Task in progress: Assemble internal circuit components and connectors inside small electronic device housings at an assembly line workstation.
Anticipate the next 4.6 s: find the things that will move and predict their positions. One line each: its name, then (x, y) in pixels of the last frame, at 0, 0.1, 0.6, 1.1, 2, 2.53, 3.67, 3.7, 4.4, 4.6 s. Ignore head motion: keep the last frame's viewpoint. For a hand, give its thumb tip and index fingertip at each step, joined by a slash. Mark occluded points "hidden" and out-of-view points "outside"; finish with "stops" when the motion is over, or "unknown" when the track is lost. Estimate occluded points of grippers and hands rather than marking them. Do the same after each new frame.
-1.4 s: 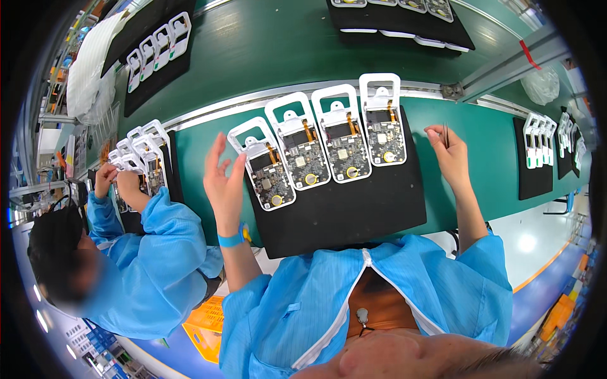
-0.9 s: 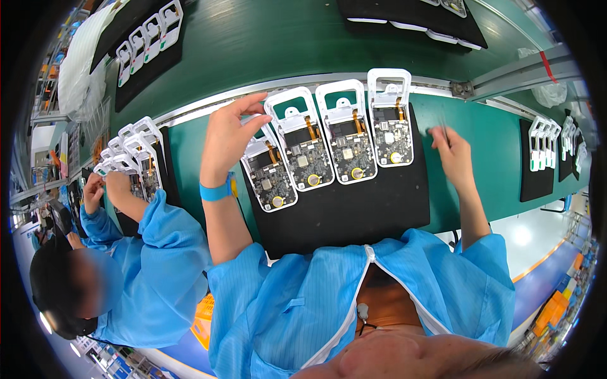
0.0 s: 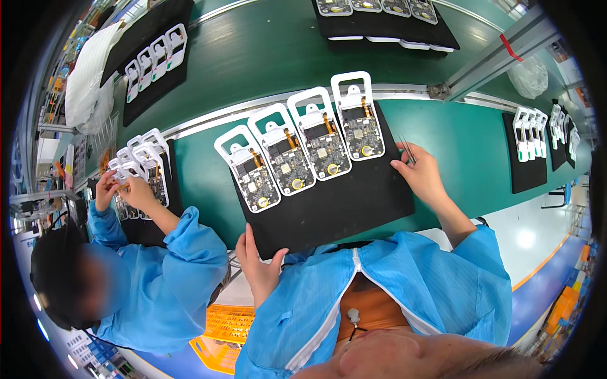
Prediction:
black foam tray with four white device housings: (318, 182) (318, 181) (322, 175) (318, 172) (311, 171) stops
metal tweezers: (407, 151) (407, 149) (393, 141) (387, 146) (380, 139) (395, 173) (436, 236) stops
left hand: (285, 252)/(248, 225) (285, 251)/(248, 224) (280, 228)/(253, 214) (277, 215)/(252, 207) (256, 193)/(239, 185) (294, 210)/(275, 201) (432, 374)/outside (433, 374)/outside (441, 365)/outside (441, 365)/outside
right hand: (394, 163)/(398, 144) (394, 159)/(397, 140) (389, 157)/(393, 138) (383, 161)/(389, 141) (376, 151)/(383, 133) (392, 183)/(394, 168) (429, 235)/(419, 238) stops

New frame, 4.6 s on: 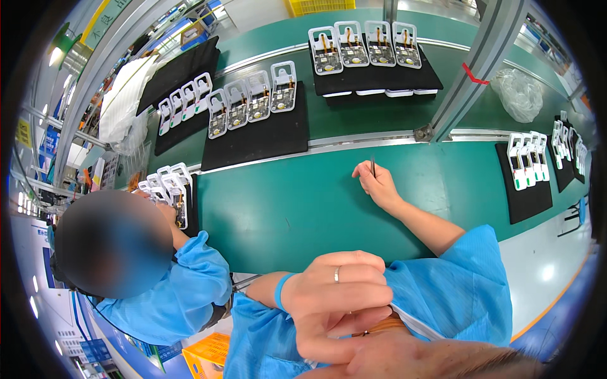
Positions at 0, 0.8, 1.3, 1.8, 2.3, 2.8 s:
metal tweezers: (373, 169) (383, 162) (386, 165) (384, 175) (386, 173) (376, 176)
left hand: (391, 295)/(372, 340) (399, 215)/(401, 208) (403, 248)/(398, 245) (405, 247)/(398, 242) (405, 246)/(403, 240) (400, 247)/(400, 244)
right hand: (360, 166)/(356, 177) (371, 156)/(362, 172) (374, 161)/(368, 177) (381, 160)/(368, 174) (383, 157)/(373, 172) (382, 150)/(369, 164)

